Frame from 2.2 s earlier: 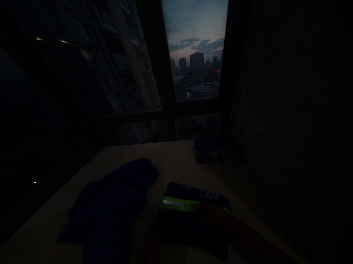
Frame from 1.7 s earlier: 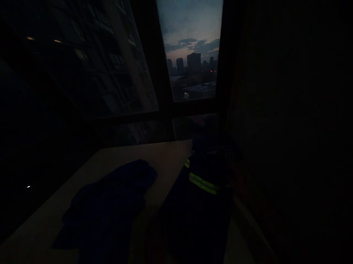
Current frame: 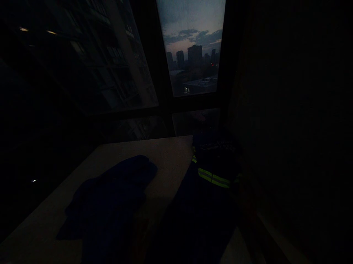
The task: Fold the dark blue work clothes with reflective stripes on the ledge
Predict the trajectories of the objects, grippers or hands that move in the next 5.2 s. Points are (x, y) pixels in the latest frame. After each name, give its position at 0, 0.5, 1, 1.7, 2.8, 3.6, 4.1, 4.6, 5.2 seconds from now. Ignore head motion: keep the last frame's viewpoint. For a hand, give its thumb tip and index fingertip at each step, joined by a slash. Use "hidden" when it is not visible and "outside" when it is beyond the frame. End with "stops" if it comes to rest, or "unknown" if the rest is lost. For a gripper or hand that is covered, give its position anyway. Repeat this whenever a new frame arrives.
dark blue work garment with reflective stripes: (200, 205) (203, 201) (182, 196) (190, 195) (196, 197) stops
left hand: (153, 228)/(149, 222) (172, 218)/(171, 208) (148, 225)/(144, 220) (174, 229)/(175, 223) (190, 231)/(189, 224) (189, 237)/(190, 231) (191, 238)/(190, 230) (189, 234)/(191, 229) (190, 234)/(191, 228)
right hand: (230, 189)/(238, 179) (218, 185)/(213, 172) (197, 168)/(197, 157) (236, 201)/(233, 195) (203, 236)/(199, 239) (198, 241)/(192, 237) (199, 241)/(194, 244) (198, 239)/(193, 240) (201, 240)/(195, 238)

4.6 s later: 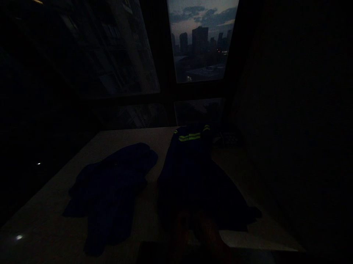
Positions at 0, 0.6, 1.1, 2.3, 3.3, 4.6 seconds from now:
dark blue work garment with reflective stripes: (195, 185) (195, 185) (195, 185) (197, 187) (196, 188) (197, 193)
left hand: (188, 216)/(189, 212) (188, 216)/(189, 211) (188, 218)/(189, 210) (191, 206)/(189, 198) (188, 206)/(189, 201) (191, 188)/(192, 185)
right hand: (195, 220)/(191, 221) (197, 222)/(192, 220) (197, 215)/(193, 216) (198, 204)/(194, 204) (195, 201)/(191, 200) (197, 188)/(193, 188)

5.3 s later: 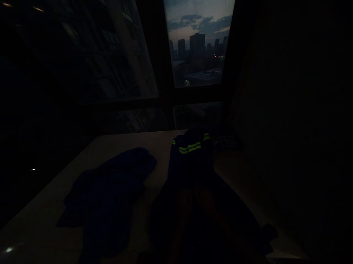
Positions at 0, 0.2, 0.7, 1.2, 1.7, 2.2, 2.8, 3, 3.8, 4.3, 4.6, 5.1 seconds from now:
left hand: (190, 195)/(192, 192) (189, 196)/(192, 193) (171, 207)/(174, 200) (187, 183)/(189, 178) (186, 185)/(190, 182) (187, 184)/(191, 183) (169, 197)/(172, 194) (176, 191)/(179, 183) (191, 178)/(189, 174) unknown
right hand: (195, 190)/(193, 193) (198, 186)/(195, 188) (217, 188)/(216, 189) (193, 184)/(189, 179) (193, 185)/(190, 185) (193, 182)/(190, 183) (215, 180)/(214, 182) (207, 179)/(204, 173) (187, 183)/(188, 179) (192, 180)/(188, 178) (192, 179)/(189, 178) (192, 174)/(190, 176)

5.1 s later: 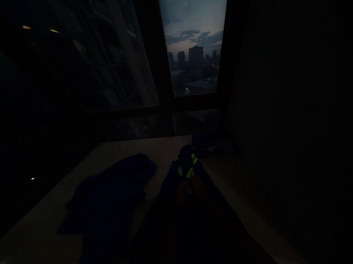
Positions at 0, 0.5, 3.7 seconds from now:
dark blue work garment with reflective stripes: (191, 211) (190, 211) (112, 191)
left hand: (188, 186)/(190, 184) (187, 187)/(189, 187) (172, 196)/(168, 192)
right hand: (192, 179)/(190, 182) (192, 187)/(189, 186) (209, 204)/(205, 202)

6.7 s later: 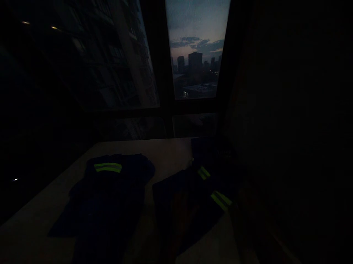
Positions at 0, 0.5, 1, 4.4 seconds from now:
dark blue work trousers with reflective bands: (192, 204) (195, 204) (188, 194) (189, 188)

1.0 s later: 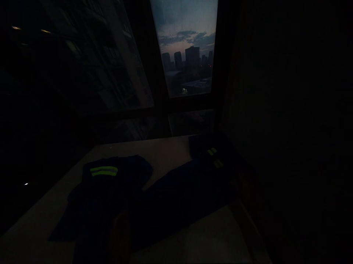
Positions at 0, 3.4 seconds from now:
left hand: (126, 218)/(125, 214) (166, 226)/(165, 216)
right hand: (233, 177)/(230, 169) (151, 206)/(154, 201)

